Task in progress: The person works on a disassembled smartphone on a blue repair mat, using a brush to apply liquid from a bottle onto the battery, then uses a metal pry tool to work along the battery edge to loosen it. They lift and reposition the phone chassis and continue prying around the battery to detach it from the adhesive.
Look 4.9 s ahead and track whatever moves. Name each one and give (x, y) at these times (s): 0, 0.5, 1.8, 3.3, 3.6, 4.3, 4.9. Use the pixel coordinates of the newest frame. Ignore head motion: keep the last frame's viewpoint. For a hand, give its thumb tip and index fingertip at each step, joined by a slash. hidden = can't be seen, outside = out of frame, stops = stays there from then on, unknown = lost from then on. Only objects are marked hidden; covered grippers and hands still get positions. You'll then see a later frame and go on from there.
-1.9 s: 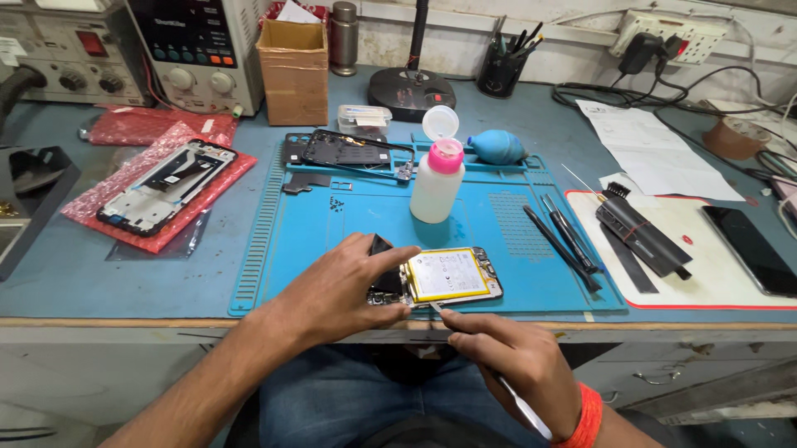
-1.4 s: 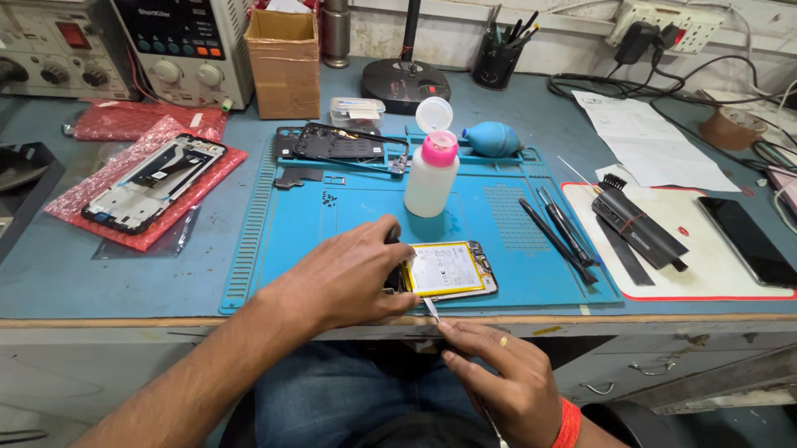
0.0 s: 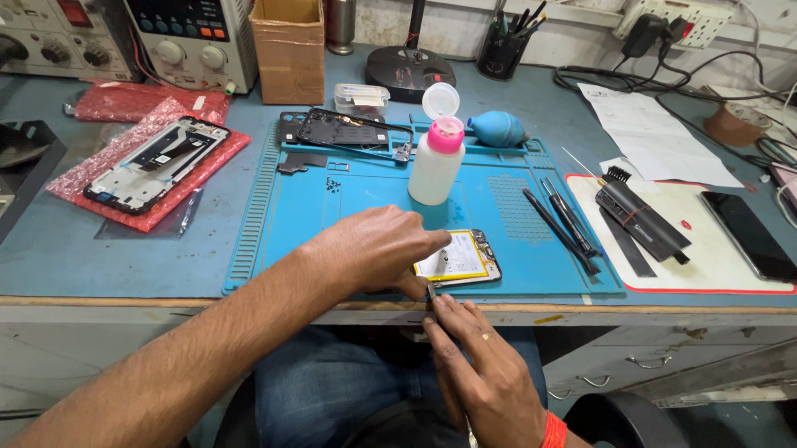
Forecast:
thin metal pry tool: (451, 365) (472, 367) (453, 372) hidden (442, 367) (442, 331) (502, 319)
left hand: (414, 291)/(419, 249) (417, 291)/(427, 243) (420, 286)/(443, 239) (415, 285)/(437, 227) (417, 284)/(439, 228) (417, 287)/(435, 237) (405, 286)/(424, 241)
right hand: (444, 350)/(428, 316) (460, 351)/(437, 315) (443, 349)/(425, 310) unknown

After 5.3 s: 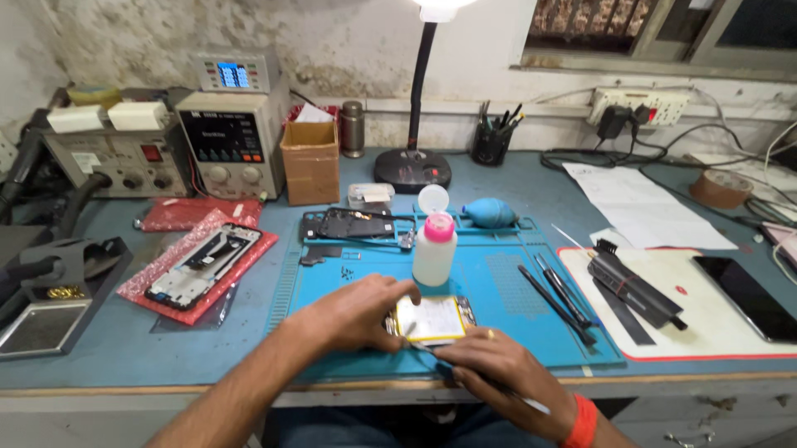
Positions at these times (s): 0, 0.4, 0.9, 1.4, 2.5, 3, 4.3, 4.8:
opened smartphone chassis with yellow-edged battery: (421, 320) (415, 303) (420, 317) (423, 318) (417, 320) (415, 317) (406, 297) (404, 297)
thin metal pry tool: (479, 376) (468, 352) (476, 380) (457, 409) (473, 396) (480, 392) (464, 331) (463, 333)
long black applicator brush: (554, 304) (554, 304) (554, 304) (554, 304) (554, 304) (547, 292) (499, 182) (496, 186)
left hand: (399, 347)/(415, 302) (392, 330)/(408, 289) (401, 344)/(423, 298) (396, 341)/(422, 314) (373, 355)/(400, 290) (375, 349)/(378, 268) (373, 289)/(340, 234) (373, 291)/(342, 236)
right hand: (461, 377)/(441, 354) (446, 357)/(430, 337) (453, 378)/(437, 356) (436, 391)/(422, 362) (475, 394)/(455, 356) (555, 305)/(564, 293) (489, 178)/(493, 182) (483, 186)/(489, 189)

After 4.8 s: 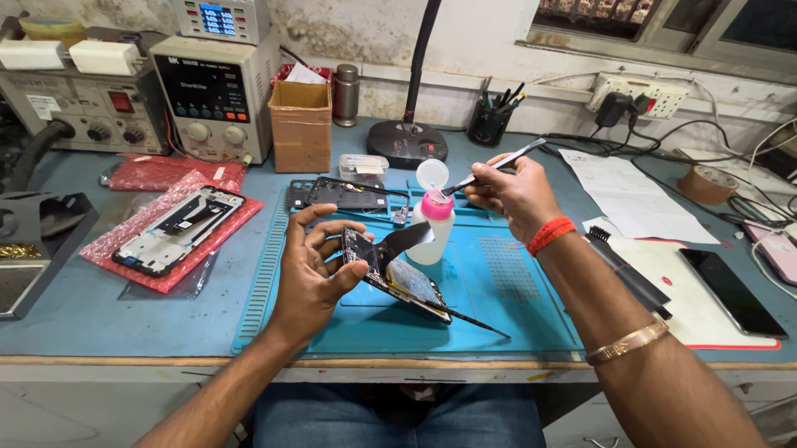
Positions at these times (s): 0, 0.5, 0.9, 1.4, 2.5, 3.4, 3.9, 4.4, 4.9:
long black applicator brush: (493, 167) (493, 164) (494, 175) (494, 170) (478, 218) (450, 240) (454, 234) (459, 236) (488, 224)
left hand: (364, 267)/(332, 208) (368, 268)/(336, 208) (370, 268)/(336, 209) (373, 268)/(338, 210) (377, 267)/(343, 208) stops
right hand: (480, 166)/(485, 170) (475, 164)/(482, 168) (476, 169)/(480, 175) (481, 165)/(484, 172) (474, 207)/(474, 215) (442, 235)/(441, 238) (444, 229)/(447, 235) (445, 230)/(455, 243) (476, 216)/(489, 232)

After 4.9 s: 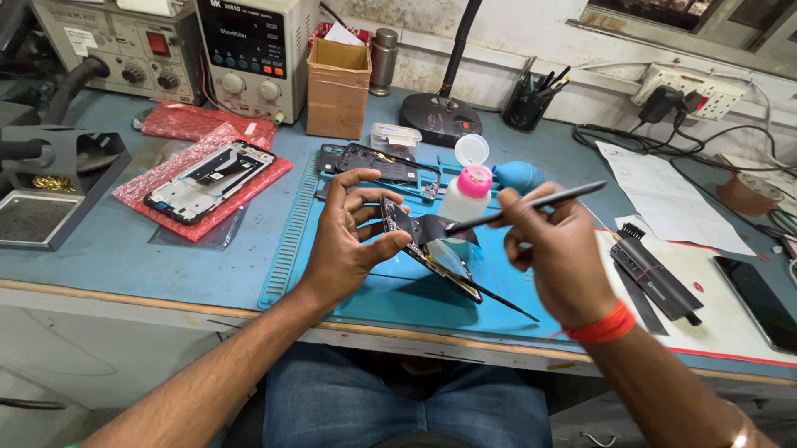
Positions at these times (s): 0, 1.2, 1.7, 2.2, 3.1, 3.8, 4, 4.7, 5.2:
long black applicator brush: (526, 208) (530, 188) (490, 230) (493, 227) (546, 185) (540, 164) (529, 172) (483, 217) (484, 217)
right hand: (511, 199)/(521, 217) (526, 179)/(524, 190) (483, 223)/(482, 231) (484, 221)/(486, 231) (530, 179)/(535, 188) (528, 155)/(531, 161) (522, 160)/(521, 170) (471, 213)/(476, 219) (471, 215)/(477, 219)

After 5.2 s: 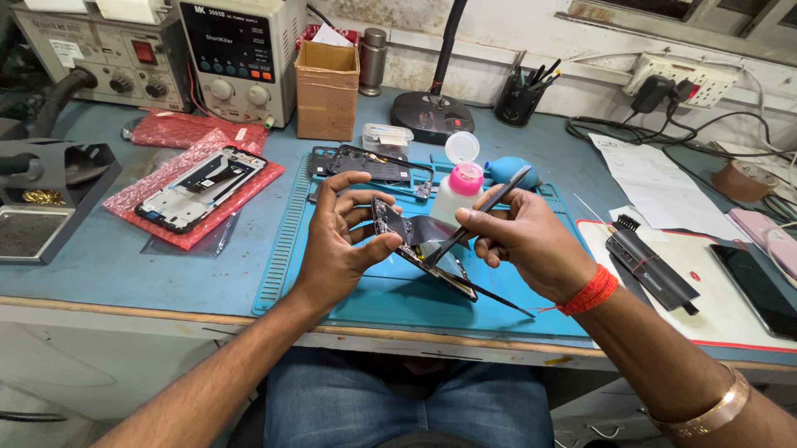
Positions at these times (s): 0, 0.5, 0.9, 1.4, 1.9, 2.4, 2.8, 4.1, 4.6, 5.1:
long black applicator brush: (478, 214) (481, 212) (494, 201) (534, 141) (530, 149) (529, 152) (529, 157) (505, 194) (477, 218) (476, 217)
right hand: (465, 213)/(471, 216) (463, 211)/(469, 219) (481, 198)/(487, 203) (516, 134)/(531, 135) (508, 143)/(526, 143) (509, 147)/(521, 149) (514, 143)/(521, 149) (500, 188)/(505, 193) (468, 214)/(474, 217) (468, 215)/(473, 220)

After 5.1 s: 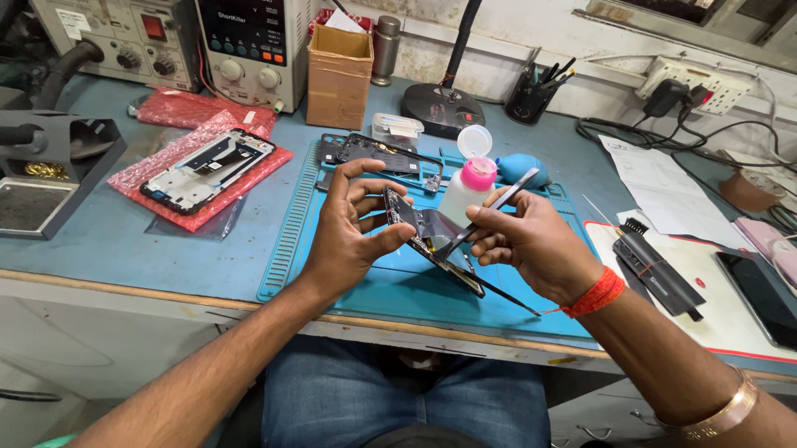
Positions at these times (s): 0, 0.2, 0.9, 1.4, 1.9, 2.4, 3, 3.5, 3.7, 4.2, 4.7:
opened smartphone chassis with yellow-edged battery: (431, 243) (431, 243) (430, 244) (429, 243) (432, 244) (430, 244) (429, 245) (432, 246) (431, 248) (435, 281) (439, 289)
thin metal pry tool: (486, 285) (486, 284) (485, 284) (485, 284) (487, 286) (484, 286) (484, 286) (485, 282) (487, 280) (495, 332) (490, 362)
long black applicator brush: (488, 213) (491, 210) (494, 207) (499, 203) (592, 179) (555, 263) stops
left hand: (413, 232)/(381, 167) (413, 232)/(381, 167) (412, 232)/(380, 167) (410, 233)/(379, 167) (411, 233)/(381, 167) (408, 234)/(377, 168) (408, 234)/(378, 169) (412, 242)/(382, 172) (410, 245)/(382, 177) (400, 320)/(395, 246) (399, 336)/(404, 267)
right hand: (476, 211)/(480, 217) (476, 209)/(483, 213) (476, 204)/(483, 207) (476, 202)/(481, 208) (594, 168)/(578, 190) (528, 261)/(558, 289) (519, 288)/(519, 266) (498, 300)/(484, 280) (512, 300)/(486, 276) (525, 361)/(502, 338) (494, 382)/(464, 332)

